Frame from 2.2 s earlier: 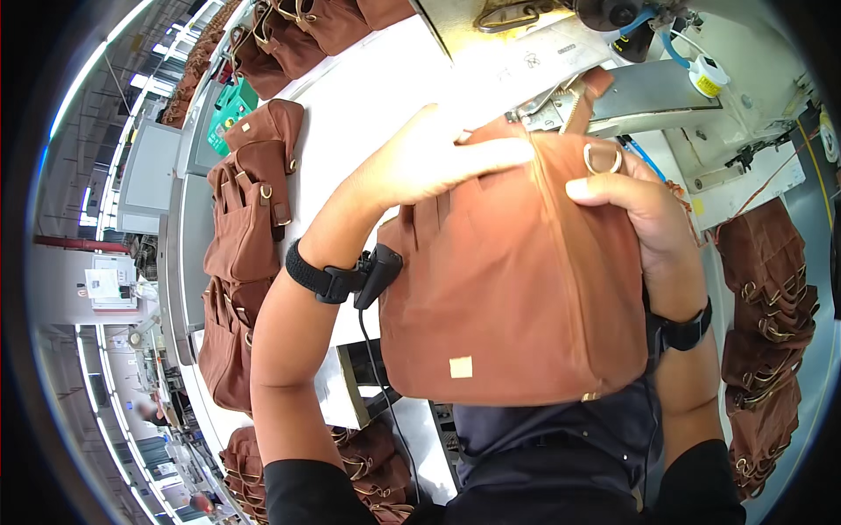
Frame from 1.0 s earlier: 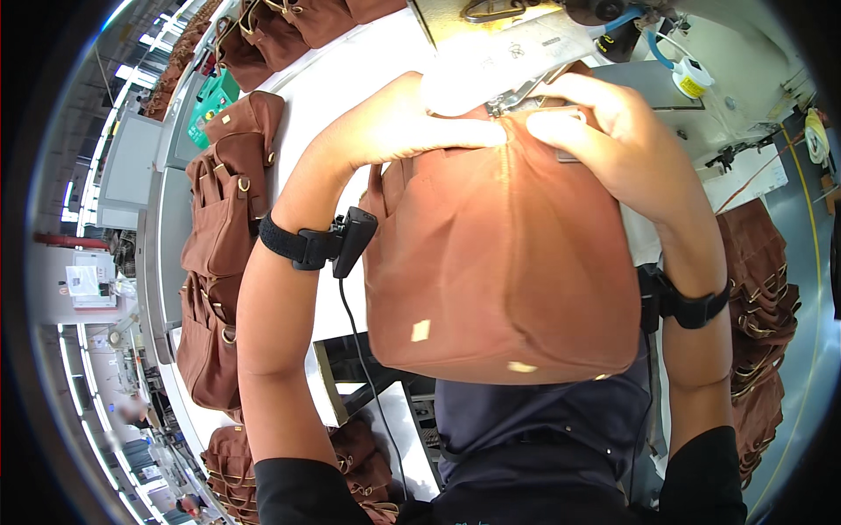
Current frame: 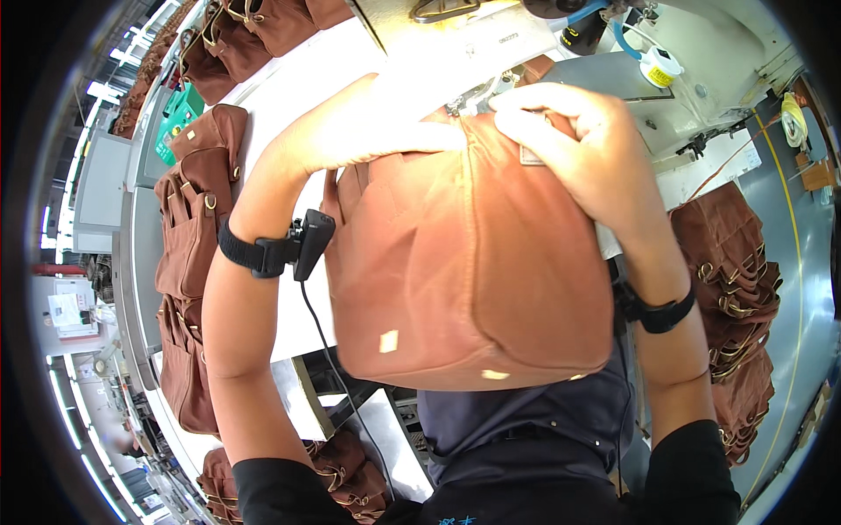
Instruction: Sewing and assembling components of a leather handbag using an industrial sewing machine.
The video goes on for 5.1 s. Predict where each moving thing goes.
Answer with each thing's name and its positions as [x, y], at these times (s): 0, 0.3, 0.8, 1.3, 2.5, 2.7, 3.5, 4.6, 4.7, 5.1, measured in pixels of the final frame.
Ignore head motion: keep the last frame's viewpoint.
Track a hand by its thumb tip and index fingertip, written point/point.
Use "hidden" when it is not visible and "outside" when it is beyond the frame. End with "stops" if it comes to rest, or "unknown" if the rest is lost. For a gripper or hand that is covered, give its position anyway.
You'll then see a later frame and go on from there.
brown leather handbag: [470, 249] [479, 247] [483, 246] [487, 245] [427, 249] [420, 217] [366, 169] [359, 171] stops
left hand: [461, 133]/[472, 71] [461, 137]/[455, 100] [459, 141]/[439, 126] [451, 141]/[446, 114] [374, 137]/[376, 90] [409, 368]/[422, 266] [444, 216]/[446, 139] [477, 233]/[451, 145] [482, 227]/[455, 144] [452, 200]/[436, 133]
right hand: [508, 117]/[499, 110] [512, 108]/[512, 106] [515, 112]/[518, 112] [511, 99]/[514, 92] [505, 167]/[512, 177] [486, 187]/[484, 189] [486, 215]/[472, 224] [551, 170]/[546, 142] [519, 208]/[494, 188] [478, 186]/[443, 142]

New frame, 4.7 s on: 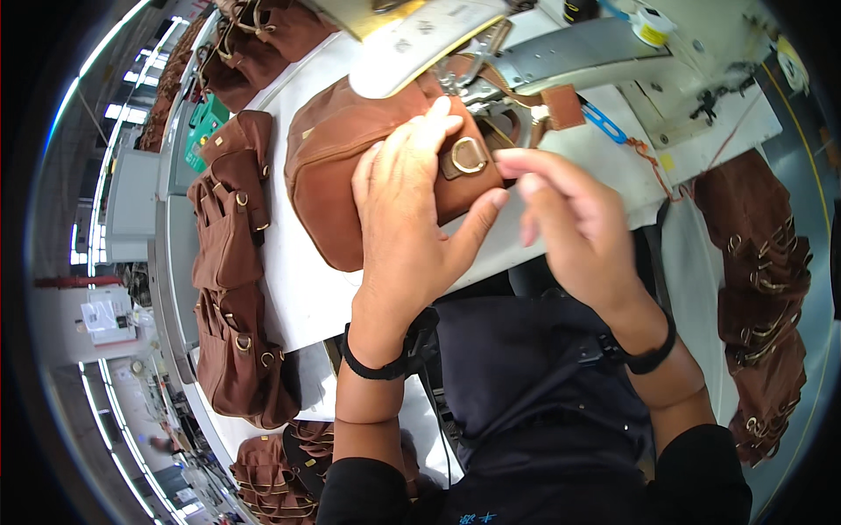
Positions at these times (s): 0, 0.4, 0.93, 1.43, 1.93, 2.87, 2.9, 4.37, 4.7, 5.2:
brown leather handbag: [368, 157] [367, 153] [358, 147] [356, 142] [373, 156] [363, 143] [365, 143] [362, 126] [360, 120] [365, 124]
left hand: [493, 198]/[455, 120] [458, 172]/[437, 112] [461, 166]/[444, 118] [475, 137]/[439, 109] [465, 126]/[443, 128] [459, 129]/[439, 130] [459, 127]/[440, 130] [438, 106]/[430, 110] [433, 97]/[423, 92] [457, 172]/[459, 125]
right hand: [524, 176]/[500, 160] [476, 154]/[443, 119] [498, 148]/[465, 125] [493, 140]/[470, 136] [488, 152]/[489, 152] [505, 103]/[476, 147] [506, 106]/[473, 145] [482, 122]/[469, 129] [488, 120]/[468, 125] [491, 134]/[461, 129]

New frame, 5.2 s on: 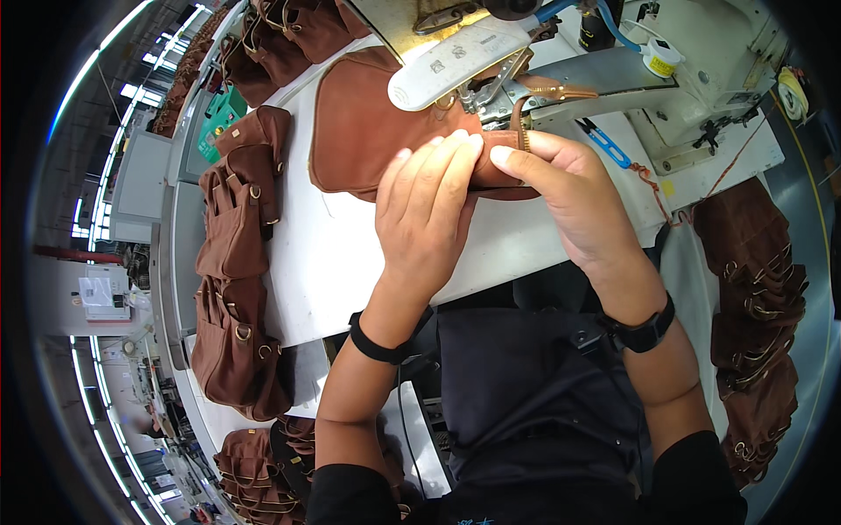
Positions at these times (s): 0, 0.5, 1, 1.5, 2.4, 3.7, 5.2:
brown leather handbag: [388, 131] [385, 112] [374, 103] [378, 98] [374, 96] [372, 102] [395, 62]
left hand: [469, 184]/[476, 140] [463, 170]/[466, 127] [452, 158]/[467, 125] [450, 156]/[468, 125] [445, 152]/[465, 126] [453, 159]/[469, 125] [469, 164]/[476, 125]
right hand: [505, 150]/[477, 144] [508, 124]/[482, 129] [529, 125]/[524, 115] [516, 103]/[483, 93] [525, 63]/[486, 75] [521, 131]/[498, 108] [492, 133]/[488, 165]

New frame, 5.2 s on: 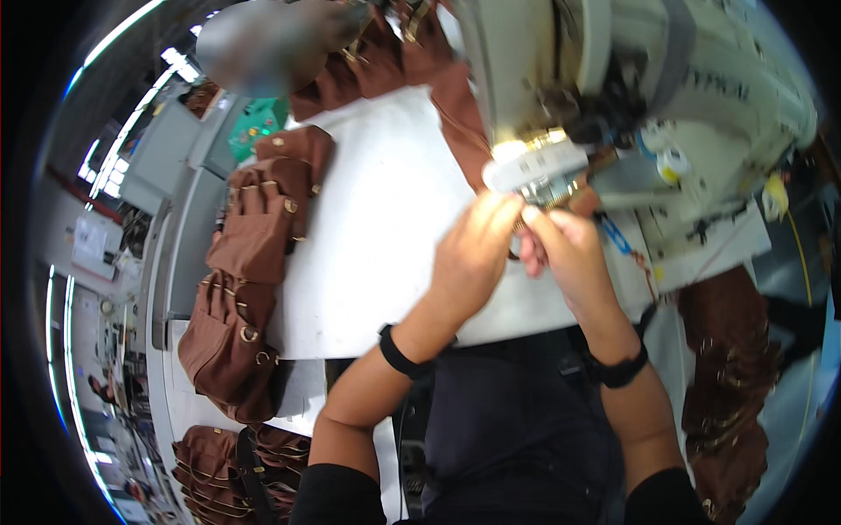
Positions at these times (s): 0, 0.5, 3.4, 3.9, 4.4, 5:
brown leather handbag: [463, 131] [471, 129] [480, 179] [485, 179] [474, 172] [481, 175]

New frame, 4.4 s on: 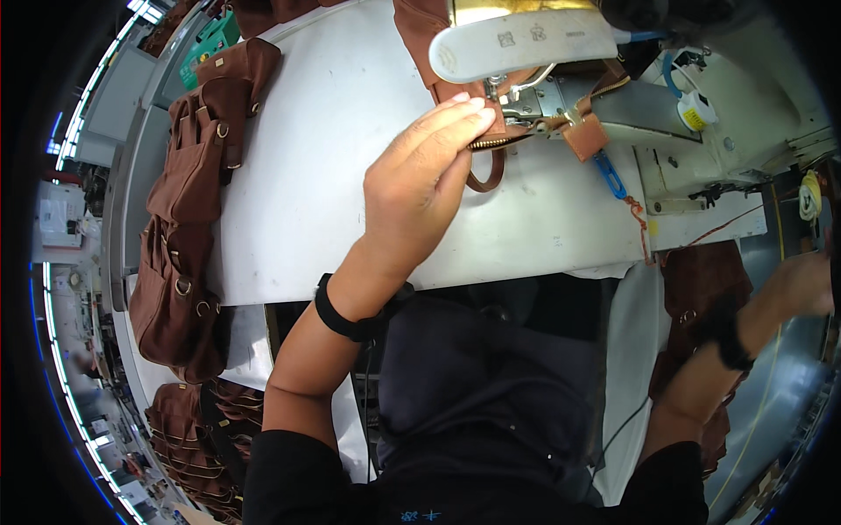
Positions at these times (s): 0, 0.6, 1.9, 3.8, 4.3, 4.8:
brown leather handbag: [434, 72] [442, 76] [431, 50] [440, 44] [433, 32] [446, 30]
left hand: [464, 140]/[486, 114] [468, 135]/[483, 114] [464, 136]/[484, 118] [401, 121]/[453, 54] [452, 95]/[488, 63] [473, 90]/[485, 61]

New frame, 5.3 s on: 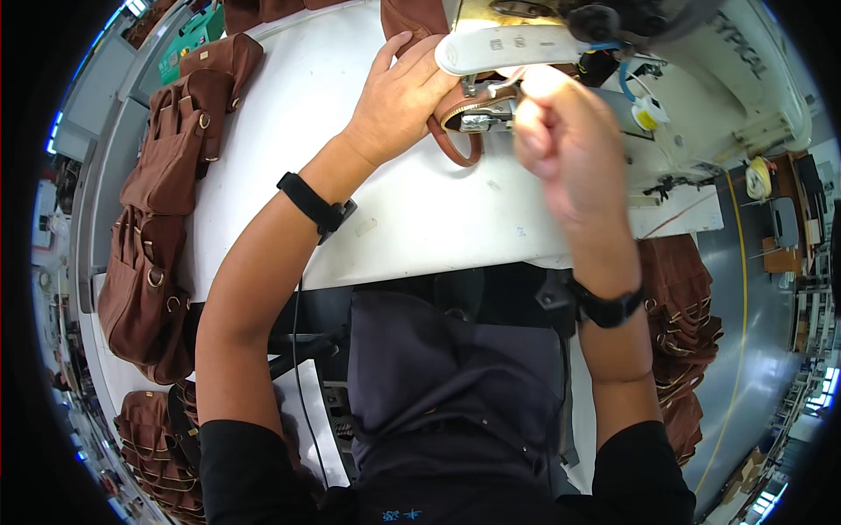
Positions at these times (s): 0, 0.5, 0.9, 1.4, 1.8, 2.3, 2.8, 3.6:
brown leather handbag: [420, 39] [457, 71] [399, 49] [280, 130] [283, 132] [285, 129] [232, 128] [282, 151]
blue thread snips: [567, 168] [566, 167] [566, 144] [407, 153] [395, 149] [396, 148] [564, 181] [557, 183]
left hand: [456, 94]/[466, 63] [452, 58]/[466, 32] [367, 50]/[368, 29] [320, 188]/[343, 151] [320, 195]/[344, 156] [314, 197]/[333, 159] [207, 180]/[153, 153] [225, 280]/[206, 259]
right hand: [531, 86]/[499, 74] [564, 163]/[563, 142] [570, 149]/[565, 132] [411, 167]/[419, 159] [401, 157]/[409, 148] [403, 155]/[405, 154] [544, 175]/[552, 166] [541, 177]/[547, 170]

